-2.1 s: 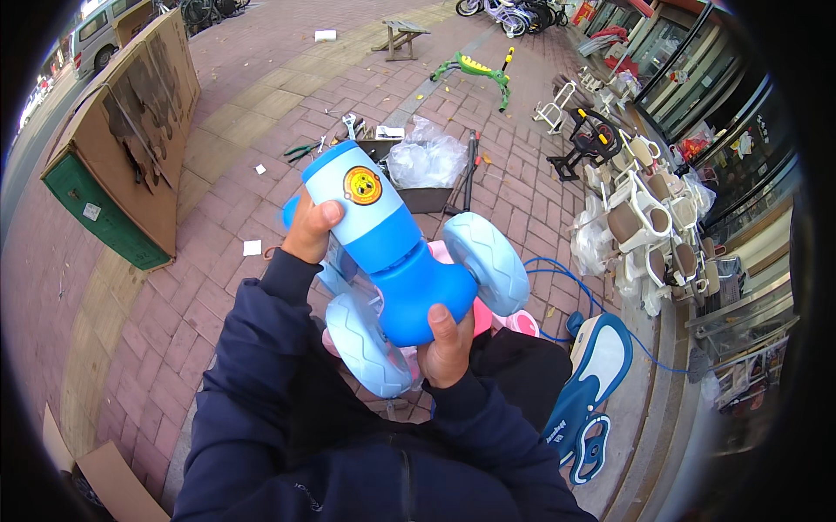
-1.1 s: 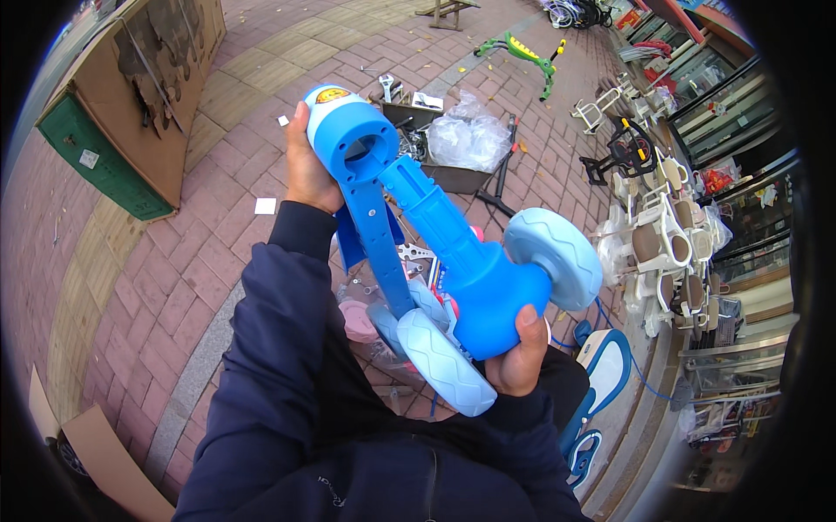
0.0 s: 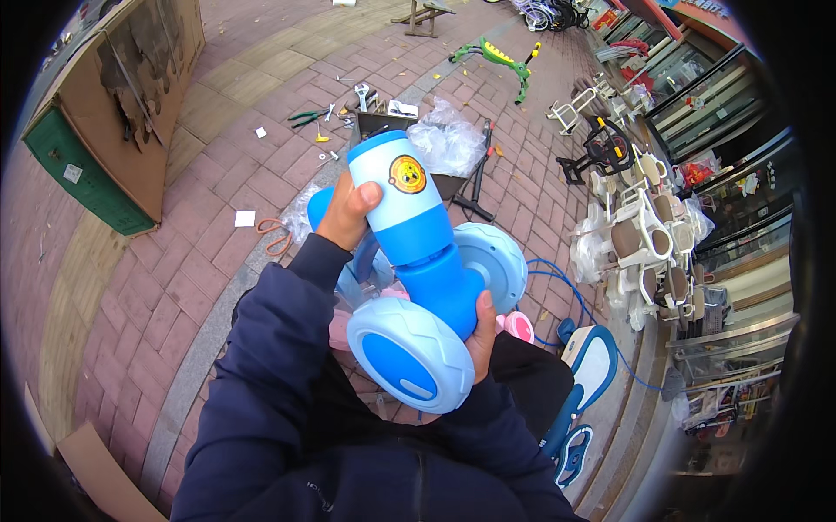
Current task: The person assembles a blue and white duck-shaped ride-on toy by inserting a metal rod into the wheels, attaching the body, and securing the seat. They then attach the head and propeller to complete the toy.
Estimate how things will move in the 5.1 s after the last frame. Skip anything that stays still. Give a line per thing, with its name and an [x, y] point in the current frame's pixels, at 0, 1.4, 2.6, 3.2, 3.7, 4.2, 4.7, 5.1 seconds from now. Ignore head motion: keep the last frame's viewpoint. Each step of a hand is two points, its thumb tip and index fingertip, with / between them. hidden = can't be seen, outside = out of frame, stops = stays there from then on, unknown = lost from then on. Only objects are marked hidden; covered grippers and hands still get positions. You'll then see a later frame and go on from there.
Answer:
blue ride-on toy body with seat: [389, 202] [394, 192] [406, 213] [393, 218] [366, 229] [342, 209] [333, 227] [328, 213]
blue front fork with two wheels: [441, 298] [451, 287] [437, 303] [418, 285] [386, 298] [359, 277] [349, 282] [314, 279]
blue duck head with handlebars and propeller: hidden hidden hidden [434, 343] [434, 343] [435, 347] [462, 296] [421, 256]
left hand: [370, 186]/[399, 162] [375, 150]/[402, 156] [413, 207]/[420, 186] [362, 177]/[388, 193] [359, 232]/[357, 223] [344, 242]/[325, 211] [331, 260]/[318, 250] [363, 262]/[361, 244]
right hand: [493, 291]/[423, 277] [495, 312]/[465, 272] [466, 313]/[432, 284] [432, 288]/[426, 264] [368, 326]/[369, 321] [432, 375]/[444, 374] [469, 331]/[480, 330] [423, 293]/[421, 302]

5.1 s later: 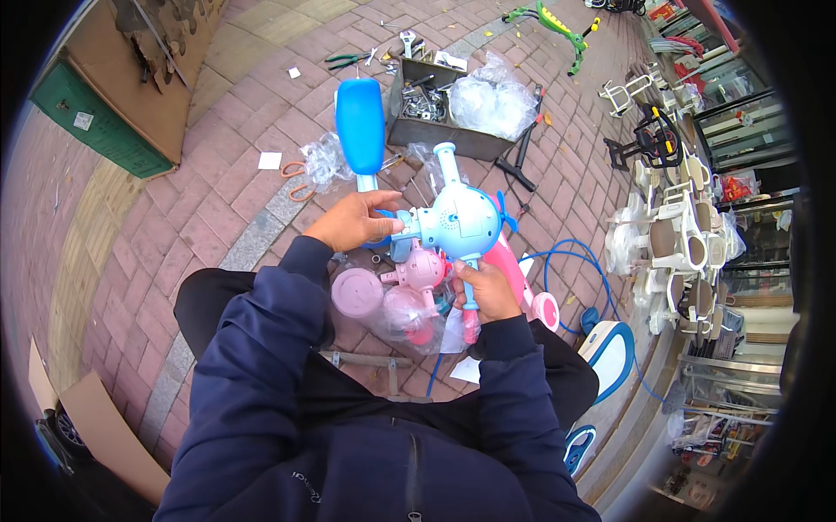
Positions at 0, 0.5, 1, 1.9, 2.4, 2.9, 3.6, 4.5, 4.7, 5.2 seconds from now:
blue ride-on toy body with seat: [364, 163] [364, 163] [364, 163] [361, 149] [360, 153] [361, 155] [360, 156] [356, 152] [362, 146] [362, 146]
blue duck head with handlebars and propeller: [462, 222] [468, 217] [427, 181] [410, 197] [409, 201] [397, 208] [399, 209] [388, 209] stops
left hand: [396, 220]/[395, 198] [408, 225]/[415, 217] [372, 195]/[388, 209] [387, 236]/[379, 202] [390, 238]/[381, 205] [386, 235]/[385, 210] [387, 225]/[391, 216] [391, 235]/[386, 221] [371, 258]/[361, 252] [374, 250]/[374, 194]
right hand: [457, 262]/[453, 271] [461, 260]/[455, 269] [475, 236]/[499, 212] [427, 231]/[435, 182] [438, 218]/[431, 190] [433, 212]/[435, 203] [434, 210]/[433, 200] [405, 235]/[415, 179] [404, 237]/[412, 177] [395, 241]/[397, 185]

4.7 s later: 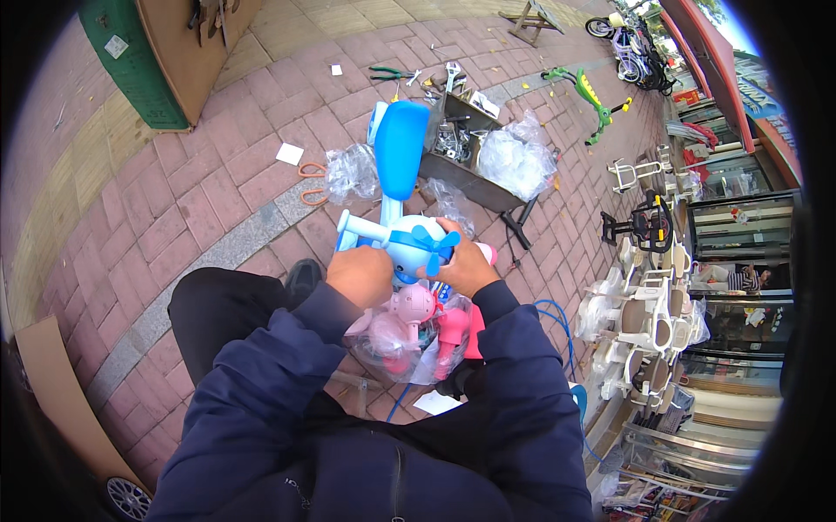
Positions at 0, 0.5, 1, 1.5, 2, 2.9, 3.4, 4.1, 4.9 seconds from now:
blue ride-on toy body with seat: [396, 180] [396, 180] [396, 180] [396, 180] [425, 164] [461, 134] [479, 130] [474, 133] [452, 123]
blue front fork with two wheels: [352, 248] [352, 248] [352, 248] [352, 248] [418, 293] [454, 291] [440, 271] [445, 271] [413, 246]
blue duck head with handlebars and propeller: [415, 248] [414, 249] [415, 235] [417, 230] [515, 206] [632, 211] [636, 231] [635, 240] [596, 215]
left hand: [377, 285]/[368, 276] [388, 281]/[396, 225] [387, 261]/[386, 216] [379, 231]/[372, 210] [501, 211]/[479, 200] [491, 176]/[497, 159] [483, 176]/[486, 149] [487, 188]/[490, 155] [455, 133]/[456, 119]
right hand: [419, 276]/[437, 219] [408, 277]/[420, 222] [414, 267]/[436, 224] [445, 261]/[467, 229] [450, 243]/[485, 233] [578, 258]/[559, 221] [624, 275]/[661, 280] [627, 307]/[645, 299] [601, 258]/[613, 239]

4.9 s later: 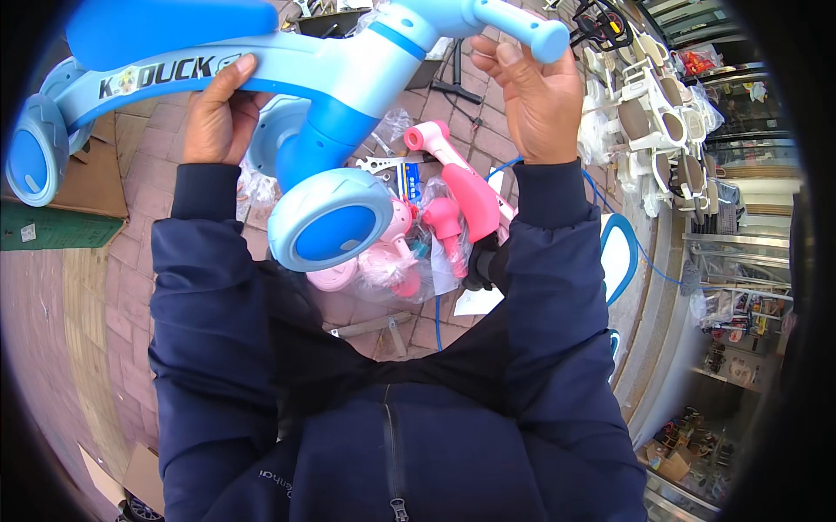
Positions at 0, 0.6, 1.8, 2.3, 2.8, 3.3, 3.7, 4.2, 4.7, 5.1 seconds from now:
blue ride-on toy body with seat: [209, 63] [158, 70] [222, 66] [129, 102] [128, 97] [126, 86] [134, 79] [191, 78] [233, 71] [247, 58]
blue front fork with two wheels: [311, 176] [297, 135] [324, 183] [239, 156] [251, 129] [222, 136] [202, 157] [312, 160] [336, 181] [314, 174]
blue duck head with handlebars and propeller: [457, 10] hidden outside outside hidden hidden hidden outside outside [470, 45]
white DUCK sticker sheet: [477, 301] [477, 301] [477, 301] [477, 301] [477, 301] [477, 301] [486, 294] [490, 249] [459, 178] [448, 149]
left hand: [241, 60]/[247, 46] [191, 44]/[197, 36] [225, 55]/[251, 37] [111, 98]/[126, 73] [124, 80]/[136, 71] [115, 92]/[123, 86] [128, 89]/[150, 78] [201, 57]/[211, 46] [245, 59]/[266, 41] [213, 53]/[258, 22]
right hand: [503, 52]/[511, 25] [435, 270]/[442, 270] [392, 115]/[399, 90] [450, 227]/[450, 231] [440, 262]/[443, 266] [471, 310]/[467, 304] [437, 311]/[442, 311] [471, 240]/[474, 226] [489, 164]/[486, 150] [467, 164]/[462, 148]

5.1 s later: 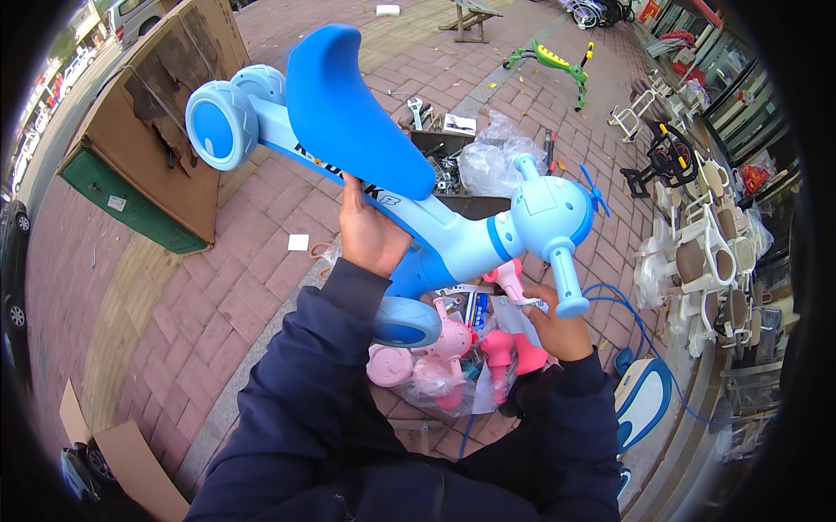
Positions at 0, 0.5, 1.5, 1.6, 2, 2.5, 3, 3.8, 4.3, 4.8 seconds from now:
blue ride-on toy body with seat: [372, 176] [367, 181] [356, 180] [348, 178] [345, 175] [337, 175] [334, 178] [268, 206] [238, 228] [232, 250]
blue front fork with two wheels: [408, 298] [400, 302] [421, 294] [421, 289] [426, 277] [420, 280] [417, 282] [324, 289] [319, 283] [318, 295]
blue duck head with handlebars and propeller: [551, 217] [542, 232] [512, 151] [503, 137] [469, 111] [471, 109] [485, 113] [305, 232] [272, 239] [249, 289]
white DUCK sticker sheet: [515, 317] [516, 337] [532, 321] [532, 313] [541, 309] [532, 307] [529, 354] [514, 354] [486, 408] hidden
left hand: [349, 167]/[389, 150] [345, 170]/[387, 152] [352, 169]/[384, 158] [345, 167]/[379, 156] [332, 166]/[365, 157] [328, 165]/[362, 153] [319, 165]/[361, 148] [267, 205]/[275, 209] [245, 233]/[260, 231] [227, 249]/[232, 252]
right hand: [529, 312]/[528, 297] [537, 320]/[535, 309] [541, 308]/[537, 298] [550, 299]/[542, 292] [566, 295]/[553, 284] [566, 304]/[556, 285] [552, 299]/[545, 306] [531, 330]/[533, 330] [469, 406]/[480, 404] [462, 379]/[467, 375]

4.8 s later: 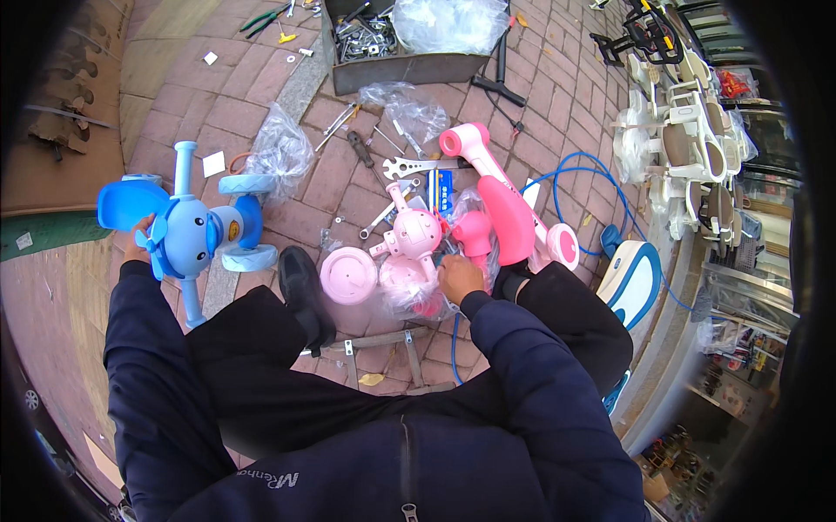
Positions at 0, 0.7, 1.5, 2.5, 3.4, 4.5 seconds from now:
metal axle rod: [334, 128] [334, 128] [334, 128] [508, 120] [479, 196] [534, 214]
left hand: [140, 210]/[149, 209] [267, 92]/[251, 80] [336, 317]/[316, 211] [378, 219]/[373, 183] [482, 150]/[500, 145] [512, 226]/[521, 201]
right hand: [438, 275]/[442, 269] [414, 316]/[420, 306] [326, 167]/[328, 168] [587, 83]/[588, 82] [497, 236]/[485, 232] [547, 220]/[557, 223]

